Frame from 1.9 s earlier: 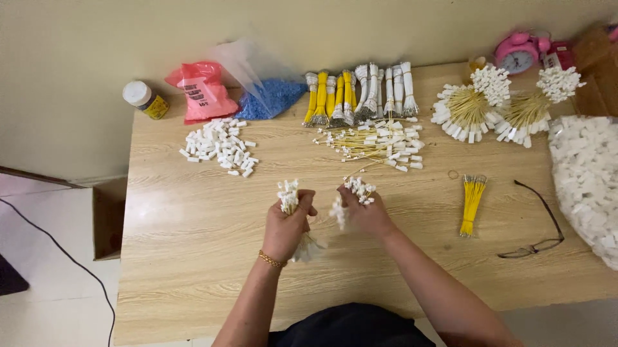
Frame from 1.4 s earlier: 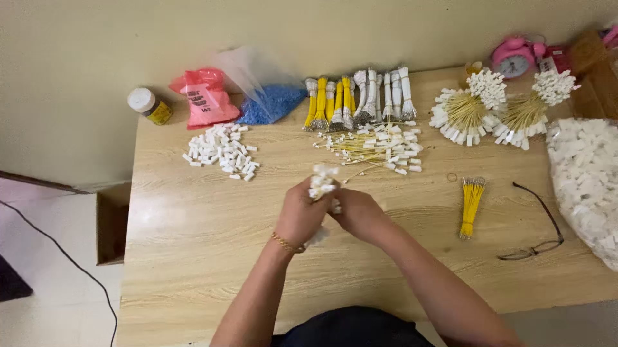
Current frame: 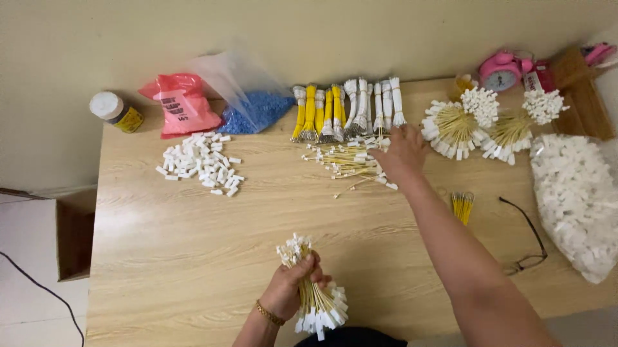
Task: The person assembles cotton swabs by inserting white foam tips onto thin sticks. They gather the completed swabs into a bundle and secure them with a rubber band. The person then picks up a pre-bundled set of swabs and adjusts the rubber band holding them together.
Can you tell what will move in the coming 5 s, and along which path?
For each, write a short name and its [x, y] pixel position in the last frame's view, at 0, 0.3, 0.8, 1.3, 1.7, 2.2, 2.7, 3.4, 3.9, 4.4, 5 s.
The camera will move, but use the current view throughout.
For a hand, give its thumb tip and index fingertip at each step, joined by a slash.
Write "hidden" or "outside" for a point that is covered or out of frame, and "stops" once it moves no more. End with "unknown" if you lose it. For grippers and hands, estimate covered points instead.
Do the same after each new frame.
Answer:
large bundle of white-tipped yellow swabs: [309, 285] [308, 282] [310, 282] [307, 282] [312, 288] [307, 292] [307, 294] [309, 297] [307, 300] [263, 253] [285, 250]
loose white-tipped yellow swabs: [357, 160] [355, 161] [360, 170] [358, 174] [360, 170] [360, 173] [360, 170] [364, 172] [365, 181] [371, 171] [371, 171]
left hand: [312, 256]/[316, 264] [315, 261]/[317, 265] [321, 260]/[322, 264] [318, 261]/[320, 265] [324, 266]/[324, 270] [319, 269]/[321, 272] [320, 271]/[321, 275] [321, 273]/[323, 278] [318, 276]/[319, 280] [277, 230]/[282, 232] [307, 227]/[305, 241]
right hand: [370, 148]/[389, 134] [366, 142]/[379, 145] [382, 137]/[382, 143] [385, 139]/[389, 138] [342, 175]/[349, 155] [358, 162]/[364, 160] [358, 182]/[361, 165] [350, 199]/[360, 187] [354, 202]/[357, 204] [363, 209]/[355, 214] [340, 217]/[337, 218]

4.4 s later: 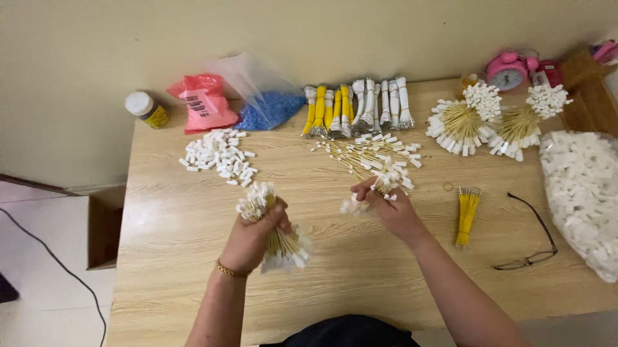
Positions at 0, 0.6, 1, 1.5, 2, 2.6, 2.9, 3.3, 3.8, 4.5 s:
large bundle of white-tipped yellow swabs: [271, 227] [290, 220] [304, 215] [300, 220] [323, 219] [329, 255] [324, 271] [323, 276] [319, 273] [316, 279]
left hand: [284, 206]/[289, 210] [310, 200]/[308, 213] [325, 200]/[318, 218] [322, 206]/[319, 216] [344, 223]/[332, 208] [342, 241]/[342, 230] [327, 245]/[332, 247] [327, 261]/[333, 253] [325, 255]/[327, 253] [322, 261]/[323, 258]
right hand: [364, 190]/[357, 197] [344, 202]/[342, 204] [343, 212]/[338, 201] [345, 212]/[337, 202] [325, 200]/[321, 194] [316, 219]/[309, 186] [349, 185]/[349, 180] [355, 184]/[361, 185] [336, 171]/[358, 159] [360, 169]/[362, 167]

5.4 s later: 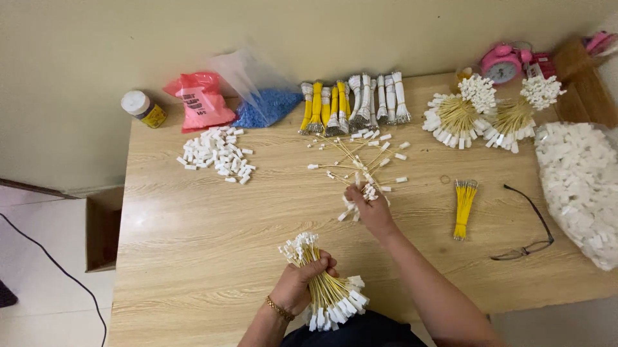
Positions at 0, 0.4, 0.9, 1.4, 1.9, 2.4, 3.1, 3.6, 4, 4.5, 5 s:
large bundle of white-tipped yellow swabs: [319, 280] [288, 234] [313, 236] [323, 272] [310, 269] [315, 272] [309, 269] stops
loose white-tipped yellow swabs: [364, 188] [356, 188] [360, 164] [360, 164] [356, 159] [360, 159] [358, 160] [353, 156] [354, 160] [360, 162] [362, 161]
left hand: [325, 261]/[325, 257] [305, 218]/[307, 214] [331, 239]/[317, 211] [332, 253]/[333, 252] [314, 247]/[318, 247] [321, 251]/[324, 250] stops
right hand: [351, 189]/[346, 192] [342, 196]/[342, 191] [310, 210]/[302, 223] [304, 215]/[297, 221] [348, 167]/[348, 168] [367, 153]/[372, 144] [349, 164]/[355, 163] [361, 125]/[357, 133] [368, 140]/[370, 137] [350, 172]/[362, 163] [376, 155]/[375, 162]

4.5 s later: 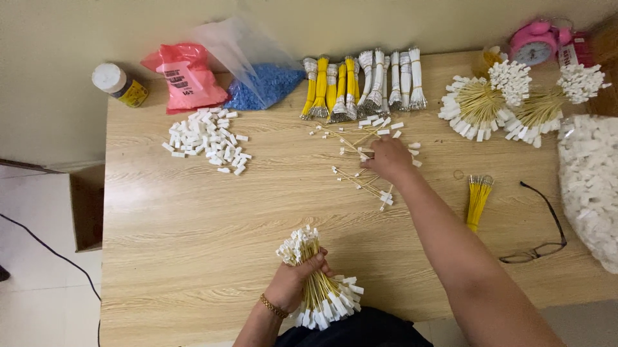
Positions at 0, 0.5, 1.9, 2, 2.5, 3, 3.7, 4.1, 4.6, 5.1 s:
large bundle of white-tipped yellow swabs: [314, 276] [314, 277] [313, 274] [314, 274] [314, 278] [318, 278] [310, 225] [319, 227] [324, 228] [290, 230]
loose white-tipped yellow swabs: [372, 154] [377, 157] [393, 168] [393, 168] [397, 170] [397, 182] [364, 197] [365, 200] [341, 205] [357, 128]
left hand: [321, 256]/[326, 252] [323, 258]/[326, 254] [323, 256]/[325, 252] [323, 255]/[326, 252] [324, 258]/[326, 255] [326, 260]/[328, 256] [336, 216]/[331, 200] [339, 216]/[335, 203] [339, 225]/[325, 209] [299, 211]/[304, 223]
right hand: [359, 163]/[372, 153] [391, 150]/[389, 156] [380, 175]/[387, 164] [385, 175]/[391, 168] [394, 176]/[394, 176] [387, 180]/[385, 171] [352, 211]/[346, 200] [337, 217]/[335, 214] [327, 202]/[317, 193] [355, 147]/[344, 128]

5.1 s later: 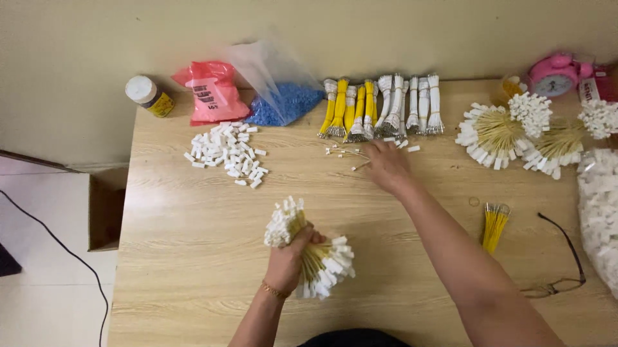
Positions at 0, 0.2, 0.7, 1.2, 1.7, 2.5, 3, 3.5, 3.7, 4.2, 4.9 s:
large bundle of white-tipped yellow swabs: [304, 247] [305, 256] [312, 262] [290, 251] [316, 250] [322, 255] [345, 249] [362, 316] [359, 298] [352, 252] [343, 257]
loose white-tipped yellow swabs: [375, 150] [374, 150] [373, 166] [384, 194] [358, 231] [368, 236] hidden hidden hidden hidden hidden
thin rubber band: [474, 201] [474, 201] [474, 201] [474, 201] [474, 201] [474, 201] [474, 201] [474, 201] [453, 188] [444, 193] [369, 225]
left hand: [314, 229]/[318, 241] [312, 238]/[314, 244] [318, 242]/[318, 248] [305, 230]/[305, 231] [341, 243]/[339, 234] [343, 244]/[340, 233] [357, 241]/[355, 229] [379, 297]/[384, 296] [372, 279]/[371, 278] [372, 238]/[370, 236] [367, 241]/[367, 231]
right hand: [370, 169]/[361, 149] [367, 159]/[363, 144] [367, 174]/[372, 170] [383, 187]/[380, 194] [363, 243]/[360, 239] [354, 254]/[353, 258] [362, 226]/[356, 200] [389, 263]/[351, 241] [454, 195]/[457, 192] [454, 199]/[453, 200] [381, 231]/[382, 235]

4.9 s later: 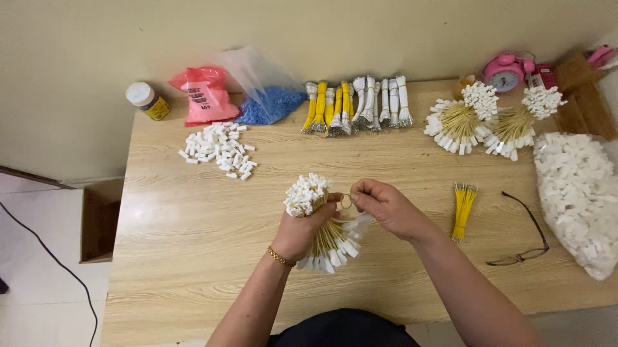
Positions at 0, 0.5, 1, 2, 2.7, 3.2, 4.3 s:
large bundle of white-tipped yellow swabs: [320, 222] [316, 221] [315, 222] [288, 212] [336, 215] [359, 213] [336, 213]
thin rubber band: [346, 201] [334, 201] [327, 202] [309, 210] [340, 202] [359, 200] hidden
left hand: [339, 206]/[340, 199] [333, 209]/[327, 203] [331, 207]/[327, 203] [311, 198]/[313, 180] [347, 208]/[335, 193] [353, 237]/[347, 204] [358, 208]/[346, 191]
right hand: [351, 196]/[352, 200] [359, 188]/[351, 193] [334, 197]/[334, 201] [325, 240]/[306, 213] [327, 205]/[352, 159] [348, 186]/[355, 178] [364, 199]/[365, 166]

